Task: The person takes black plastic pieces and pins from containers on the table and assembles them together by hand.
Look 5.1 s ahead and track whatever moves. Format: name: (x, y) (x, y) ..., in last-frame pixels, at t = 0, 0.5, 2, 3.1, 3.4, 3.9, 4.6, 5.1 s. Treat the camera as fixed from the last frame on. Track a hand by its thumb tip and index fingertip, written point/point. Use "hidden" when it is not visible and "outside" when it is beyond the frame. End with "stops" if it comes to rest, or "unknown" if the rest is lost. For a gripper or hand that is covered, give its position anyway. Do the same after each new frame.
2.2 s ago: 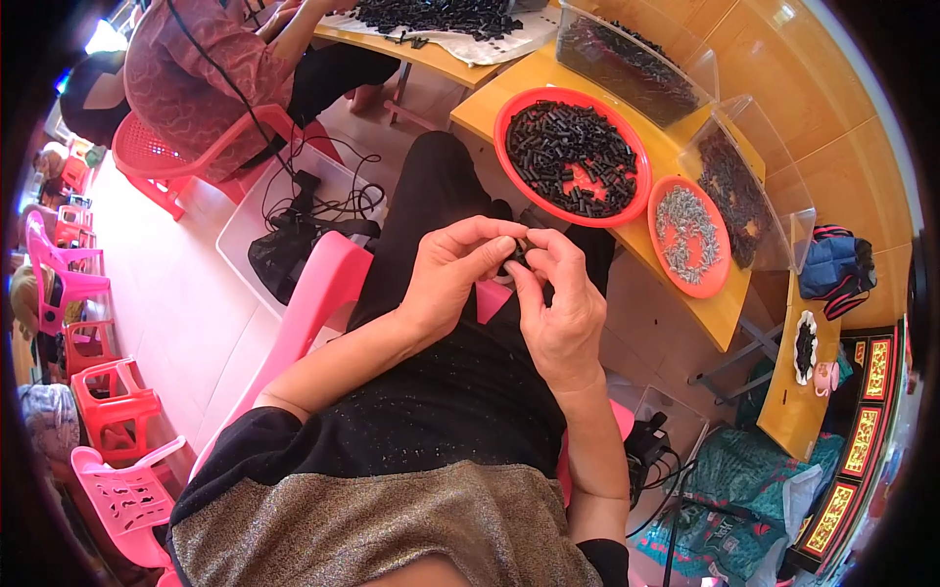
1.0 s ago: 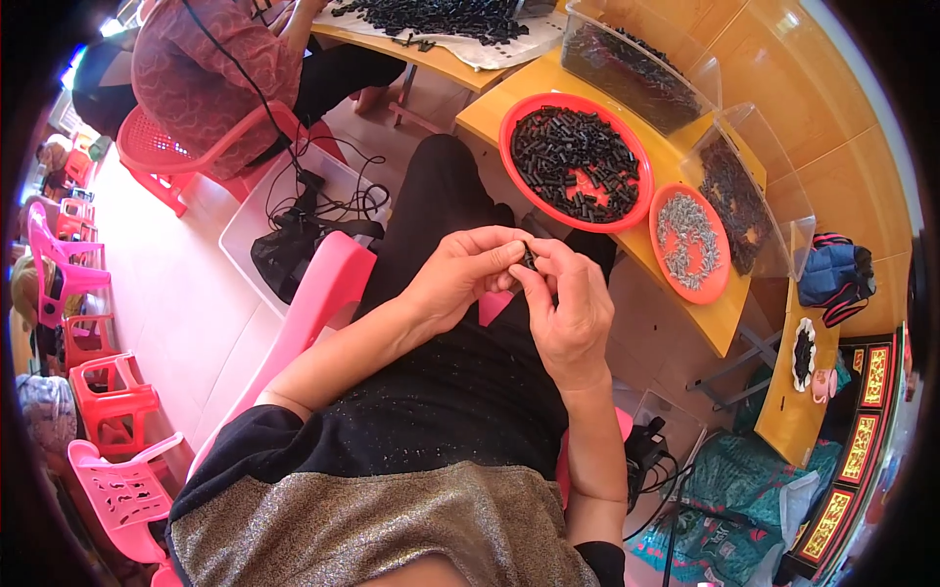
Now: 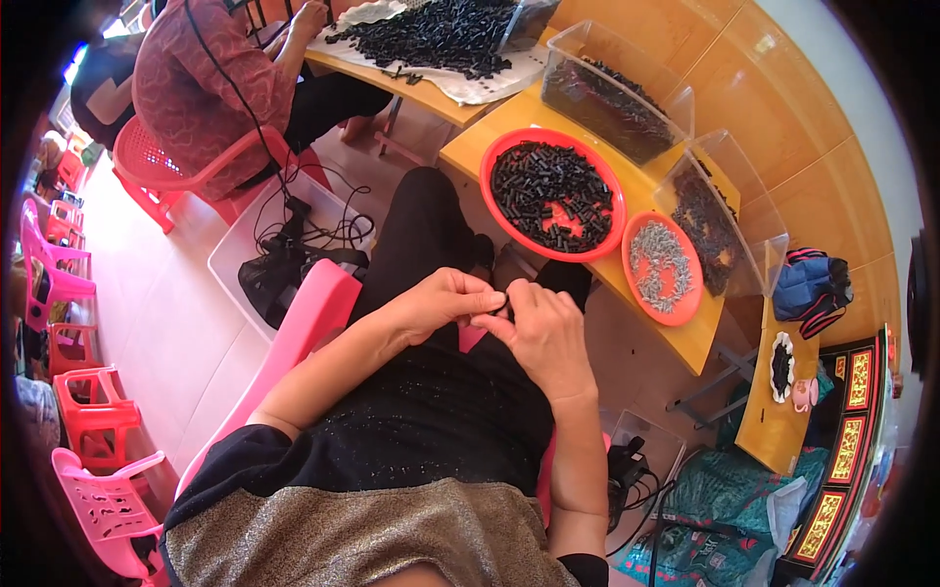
yellow wooden table: (634, 188) (634, 188) (634, 188) (634, 188) (634, 188) (650, 192) stops
left hand: (505, 307)/(502, 327) (509, 302)/(504, 326) (500, 308)/(496, 323) (531, 241)/(531, 247) (560, 234)/(565, 236) (566, 246)/(568, 247) (558, 259)/(557, 259) (552, 264)/(552, 265)
right hand: (481, 333)/(521, 318) (491, 323)/(523, 312) (459, 334)/(478, 326) (563, 299)/(554, 303) (522, 315)/(515, 323) (488, 347)/(498, 344) (507, 334)/(514, 335) (515, 330)/(522, 330)

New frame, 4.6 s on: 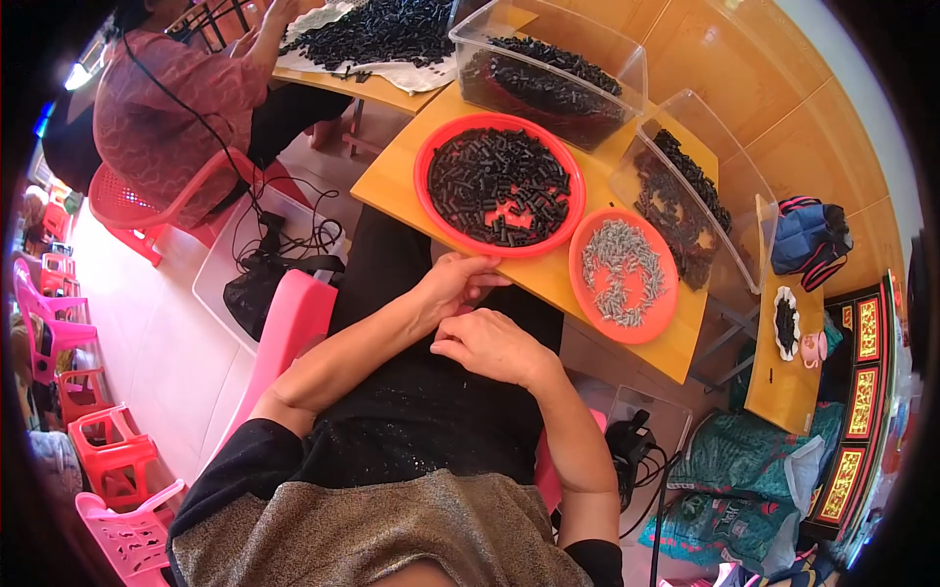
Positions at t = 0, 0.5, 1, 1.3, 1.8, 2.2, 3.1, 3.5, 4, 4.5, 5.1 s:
left hand: (498, 267)/(501, 265) (494, 272)/(495, 272) (470, 272)/(473, 286) (531, 196)/(528, 189) (549, 184)/(545, 179) (578, 186)/(572, 176) (478, 215)/(481, 203) (500, 182)/(502, 178) (508, 190)/(505, 189) (505, 190)/(502, 185) (489, 199)/(499, 190)
right hand: (442, 360)/(454, 357) (449, 356)/(461, 351) (568, 300)/(590, 287) (578, 308)/(594, 298) (580, 312)/(591, 304) (579, 310)/(588, 304) (565, 303)/(578, 281) (563, 297)/(579, 276) (596, 284)/(602, 276) (655, 284)/(658, 278) (627, 273)/(631, 275)

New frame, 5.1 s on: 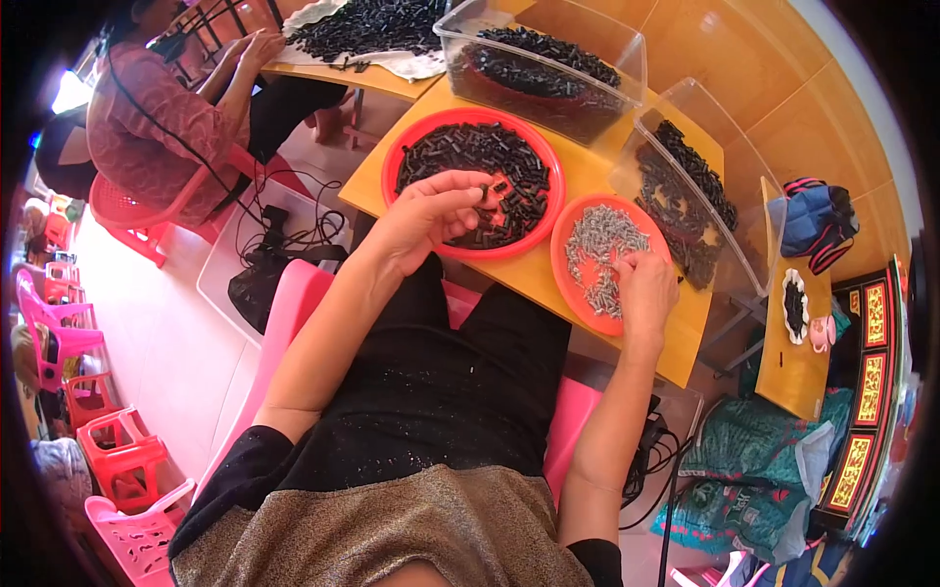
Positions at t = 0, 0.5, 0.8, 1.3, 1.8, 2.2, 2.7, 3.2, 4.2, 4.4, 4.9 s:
small black plastic piece: (486, 192) (494, 204) (487, 216) (469, 217) (435, 253) (431, 257) (435, 256) (430, 256) (376, 233) (374, 238) (382, 246)
small black plastic tube: hidden hidden hidden hidden hidden hidden hidden (492, 189) (379, 248) (381, 251) (387, 258)
left hand: (476, 204)/(488, 193) (482, 209)/(495, 206) (475, 221)/(486, 212) (461, 224)/(474, 213) (424, 262)/(439, 258) (422, 261)/(428, 261) (423, 262)/(439, 259) (418, 264)/(436, 258) (369, 248)/(387, 221) (365, 250)/(386, 226) (374, 258)/(394, 231)
right hand: (624, 273)/(629, 275) (603, 256)/(606, 260) (497, 257)/(506, 247) (485, 243)/(496, 231) (443, 275)/(460, 266) (530, 202)/(534, 197) (511, 202)/(520, 196) (502, 191)/(514, 192) (397, 267)/(404, 257) (394, 274)/(396, 260) (395, 286)/(406, 278)

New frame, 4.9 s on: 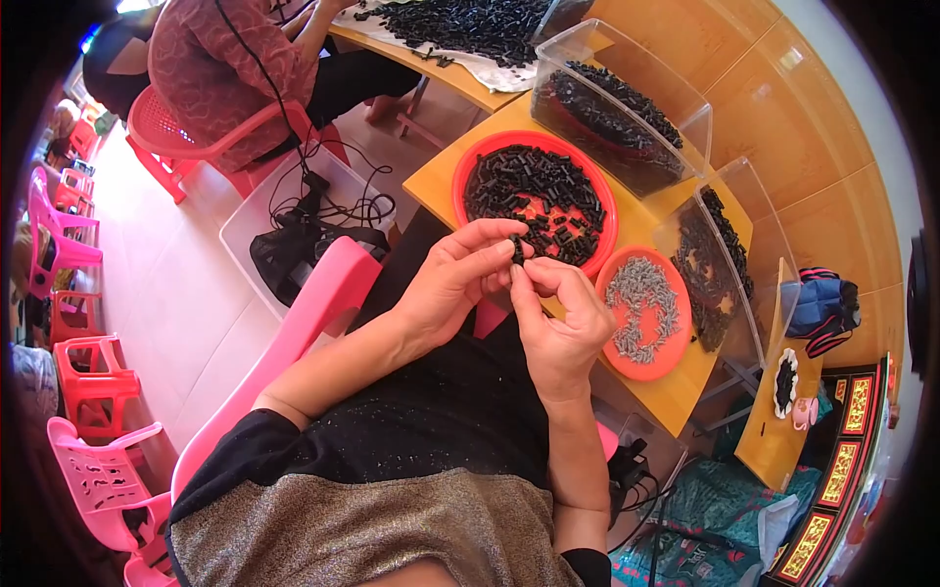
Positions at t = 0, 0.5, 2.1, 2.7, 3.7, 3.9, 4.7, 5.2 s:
small black plastic piece: (517, 249) (516, 253) (521, 287) (521, 281) (516, 295) (515, 294) (511, 289) (506, 301)
left hand: (506, 257)/(523, 239) (509, 267)/(524, 246) (523, 280)/(527, 298) (520, 277)/(525, 296) (523, 279)/(518, 302) (533, 297)/(528, 299) (503, 252)/(541, 293) (507, 257)/(540, 294)
right hand: (522, 284)/(536, 280) (520, 287)/(533, 284) (505, 308)/(544, 306) (504, 304)/(535, 298) (490, 309)/(519, 299) (469, 319)/(499, 306) (501, 301)/(516, 291) (489, 311)/(514, 318)

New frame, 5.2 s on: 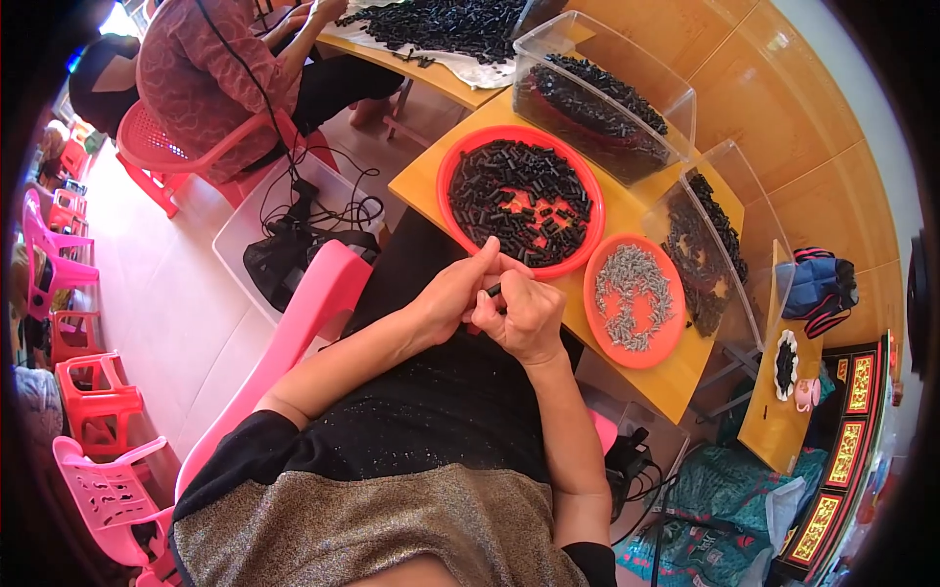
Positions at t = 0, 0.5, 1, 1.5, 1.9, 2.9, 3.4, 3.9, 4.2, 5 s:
small black plastic piece: (495, 292) (765, 290) hidden hidden hidden hidden hidden hidden hidden hidden
bunch of small silver pins: hidden hidden hidden (635, 274) (635, 279) (643, 280) (647, 266) (524, 242) stops
left hand: (494, 248)/(529, 284) (453, 231)/(479, 244) (475, 241)/(488, 251) (477, 243)/(490, 253) (522, 266)/(520, 267) (524, 270)/(522, 265) (500, 250)/(497, 244) (487, 254)/(486, 248) (498, 249)/(494, 239) (519, 240)/(516, 232)
right hand: (478, 303)/(503, 309) (757, 285)/(746, 269) (661, 275)/(675, 273) (631, 290)/(644, 274) (632, 293)/(645, 284) (648, 296)/(654, 289) (649, 279)/(655, 270) (544, 242)/(539, 227) (543, 232)/(537, 223) (548, 235)/(543, 213)

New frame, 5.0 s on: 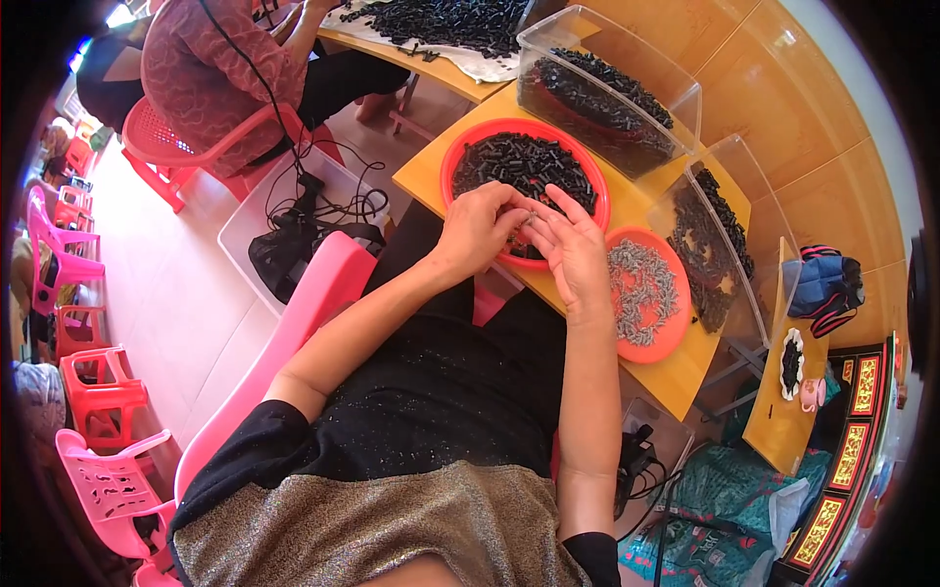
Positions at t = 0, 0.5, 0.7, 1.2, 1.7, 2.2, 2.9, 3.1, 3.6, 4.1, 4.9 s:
small black plastic piece: hidden hidden hidden hidden hidden hidden hidden (564, 183) (518, 190) stops
left hand: (526, 227)/(523, 219) (530, 224)/(528, 221) (531, 227)/(533, 220) (527, 203)/(528, 193) (561, 185)/(561, 182) (558, 204)/(561, 197) (558, 226)/(558, 218) (559, 202)/(556, 190) (516, 208)/(518, 199) (510, 202)/(514, 194) (504, 195)/(517, 184)
right hand: (555, 222)/(550, 201) (539, 232)/(547, 210) (541, 230)/(548, 212) (609, 212)/(603, 208) (643, 217)/(636, 214) (639, 219)/(632, 217) (604, 228)/(601, 228) (572, 240)/(574, 237) (529, 245)/(536, 240) (533, 235)/(539, 236) (535, 221)/(546, 219)

